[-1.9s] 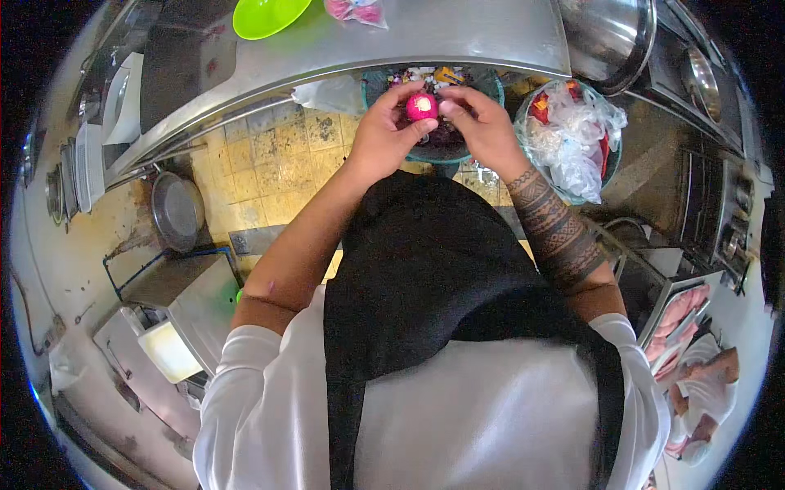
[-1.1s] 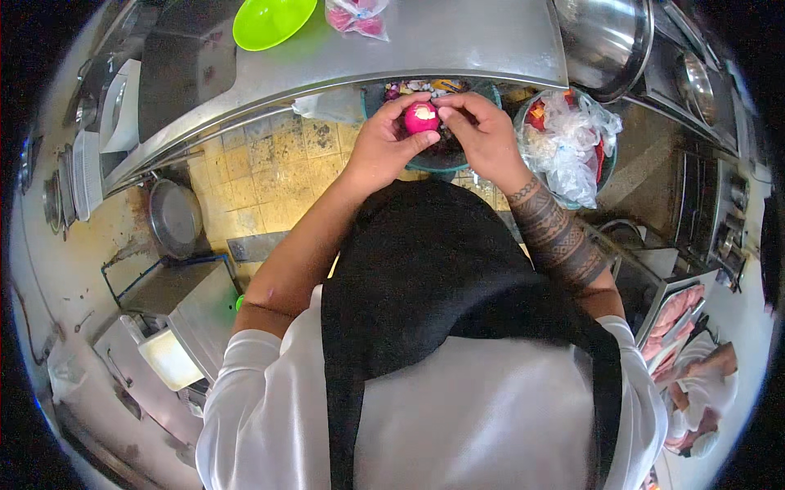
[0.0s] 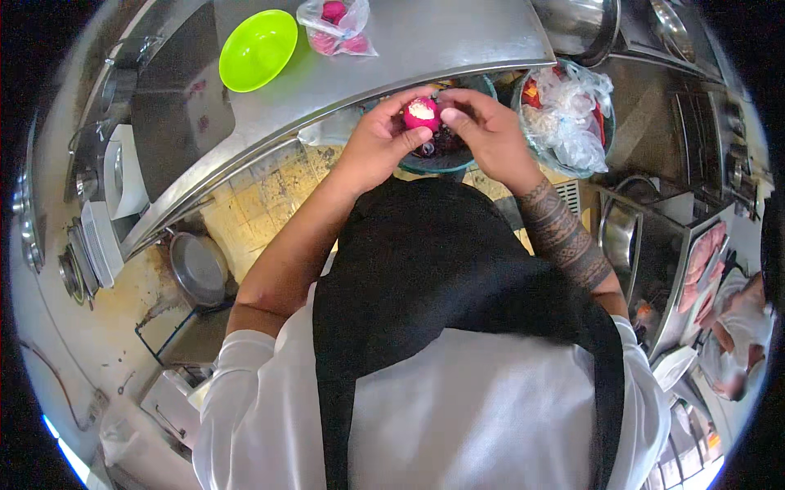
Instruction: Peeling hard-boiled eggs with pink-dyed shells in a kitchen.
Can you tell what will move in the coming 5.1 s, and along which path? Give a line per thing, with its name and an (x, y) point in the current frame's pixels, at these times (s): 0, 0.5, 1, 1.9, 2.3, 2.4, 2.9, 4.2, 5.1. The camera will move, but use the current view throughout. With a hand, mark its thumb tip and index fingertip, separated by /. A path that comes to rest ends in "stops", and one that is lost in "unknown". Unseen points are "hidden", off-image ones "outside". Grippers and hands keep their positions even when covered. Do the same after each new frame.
pink-dyed hard-boiled egg: (422, 114) (433, 119) (430, 120) (434, 121) (431, 119) (430, 117) (413, 106) (402, 99) (412, 106)
left hand: (430, 130)/(430, 91) (435, 131)/(437, 98) (443, 137)/(430, 98) (435, 131)/(436, 99) (439, 130)/(439, 99) (440, 132)/(439, 100) (415, 115)/(421, 87) (414, 116)/(407, 79) (416, 118)/(418, 85)
right hand: (445, 118)/(444, 101) (457, 111)/(453, 109) (449, 117)/(448, 110) (471, 123)/(469, 110) (452, 136)/(447, 115) (451, 134)/(445, 113) (458, 125)/(455, 112) (427, 107)/(427, 95) (445, 108)/(442, 103)

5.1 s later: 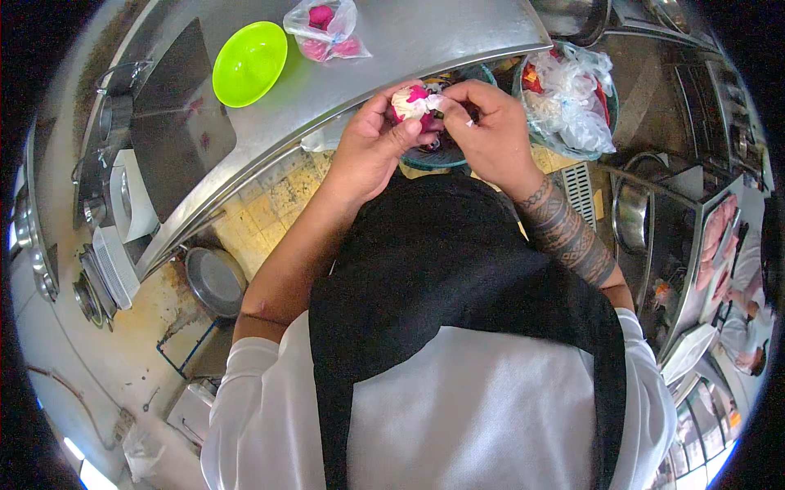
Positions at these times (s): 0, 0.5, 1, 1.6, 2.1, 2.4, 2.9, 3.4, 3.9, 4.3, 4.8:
left hand: (416, 118)/(415, 83) (416, 118)/(411, 84) (420, 128)/(417, 97) (420, 130)/(405, 101) (419, 130)/(405, 97) (420, 132)/(407, 106) (407, 125)/(409, 88) (392, 113)/(413, 86) (408, 120)/(421, 94) (402, 113)/(408, 78) (422, 127)/(401, 82)
right hand: (445, 104)/(441, 100) (441, 103)/(440, 81) (446, 105)/(442, 97) (437, 113)/(438, 101) (436, 113)/(433, 98) (434, 117)/(435, 105) (447, 94)/(448, 89) (443, 120)/(437, 98) (444, 126)/(438, 113) (451, 111)/(449, 100) (436, 108)/(436, 101)

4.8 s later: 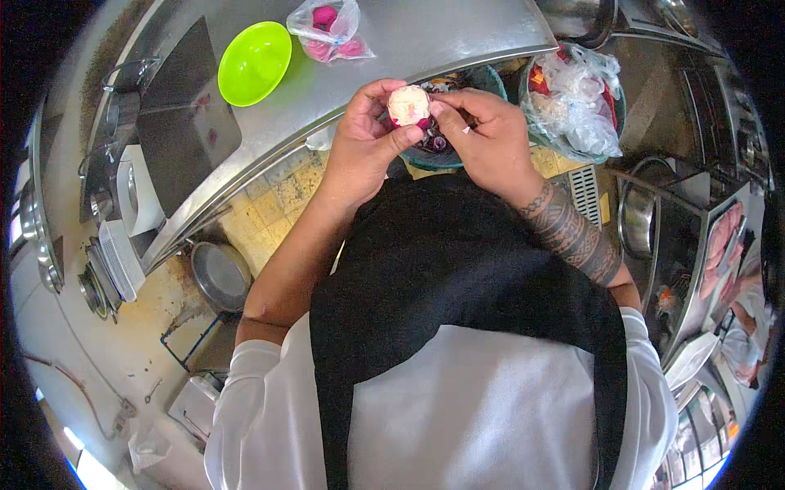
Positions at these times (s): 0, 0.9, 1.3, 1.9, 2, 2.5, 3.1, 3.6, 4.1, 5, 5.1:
left hand: (421, 130)/(401, 84) (422, 128)/(414, 85) (429, 128)/(407, 81) (432, 129)/(415, 81) (432, 128)/(416, 82) (426, 122)/(406, 89) (426, 125)/(405, 90) (431, 134)/(413, 99) (435, 141)/(413, 96) (424, 123)/(412, 95) (423, 120)/(411, 94)
right hand: (435, 111)/(436, 104) (464, 96)/(458, 81) (445, 109)/(438, 97) (439, 117)/(431, 105) (443, 116)/(432, 106) (432, 109)/(427, 95) (434, 117)/(429, 94) (438, 116)/(431, 95) (426, 128)/(423, 104) (435, 109)/(429, 88) (436, 107)/(429, 89)

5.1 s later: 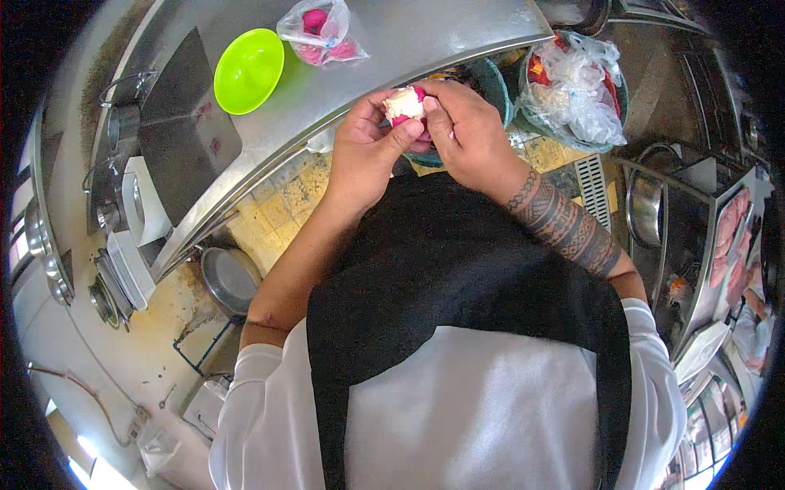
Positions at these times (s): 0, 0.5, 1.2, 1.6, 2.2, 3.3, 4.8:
left hand: (416, 119)/(404, 93) (410, 113)/(402, 81) (425, 126)/(405, 91) (419, 121)/(397, 86) (426, 129)/(398, 91) (422, 136)/(405, 98) (412, 126)/(394, 97)
right hand: (428, 106)/(420, 87) (436, 88)/(429, 83) (436, 88)/(426, 88) (430, 95)/(422, 96) (430, 112)/(419, 95) (425, 106)/(426, 106) (431, 123)/(419, 92)

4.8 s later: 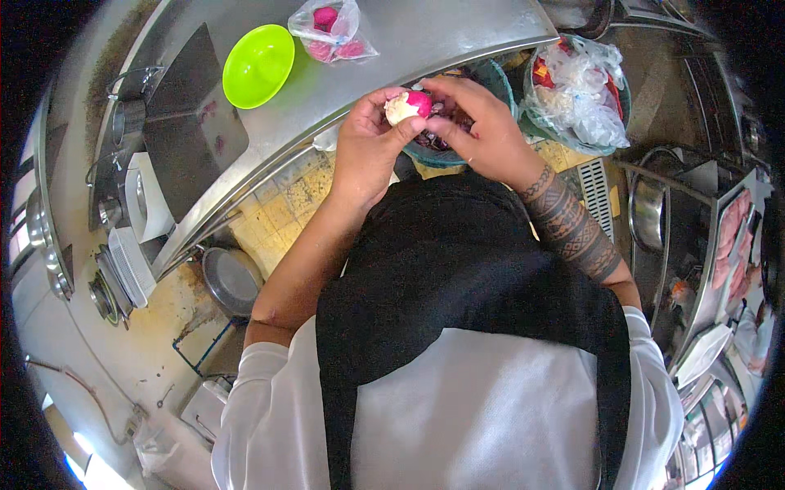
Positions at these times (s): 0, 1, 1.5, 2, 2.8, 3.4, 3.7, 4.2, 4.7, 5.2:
pink-dyed hard-boiled egg: (408, 108) (401, 129) (371, 129) (261, 64) (268, 61) stops
pink-dyed hard-boiled egg: (325, 18) (325, 18) (325, 18) (325, 18) (331, 8) (484, 52) (454, 33) (433, 81) (442, 109) (426, 115)
left hand: (422, 120)/(404, 92) (404, 131)/(401, 83) (392, 142)/(353, 66) (280, 65)/(249, 33) (255, 149)/(249, 138) (383, 110)/(386, 87) (399, 106)/(399, 82) (446, 101)/(419, 47) (457, 125)/(425, 73) (442, 133)/(419, 96)
right hand: (442, 117)/(430, 87) (460, 110)/(445, 90) (454, 102)/(452, 58) (437, 114)/(432, 74) (328, 12)/(338, 4) (498, 45)/(492, 44) (452, 34)/(466, 17) (451, 69)/(432, 84) (463, 112)/(463, 99) (444, 106)/(439, 97)

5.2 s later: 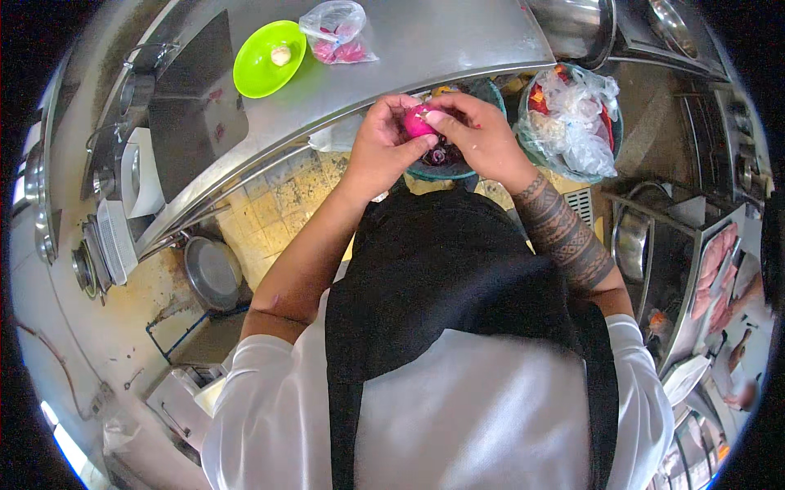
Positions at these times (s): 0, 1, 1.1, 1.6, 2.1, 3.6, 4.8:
pink-dyed hard-boiled egg: (420, 121) (399, 104) (402, 103) (406, 99) (418, 96) (409, 95) (410, 101)
left hand: (432, 140)/(416, 103) (408, 119)/(403, 88) (408, 119)/(406, 88) (402, 104)/(412, 88) (405, 92)/(415, 78) (402, 84)/(406, 83) (389, 90)/(408, 84)
right hand: (437, 114)/(434, 106) (421, 110)/(415, 94) (420, 114)/(416, 98) (424, 116)/(426, 100) (457, 111)/(456, 97) (437, 117)/(436, 107) (451, 102)/(439, 86)

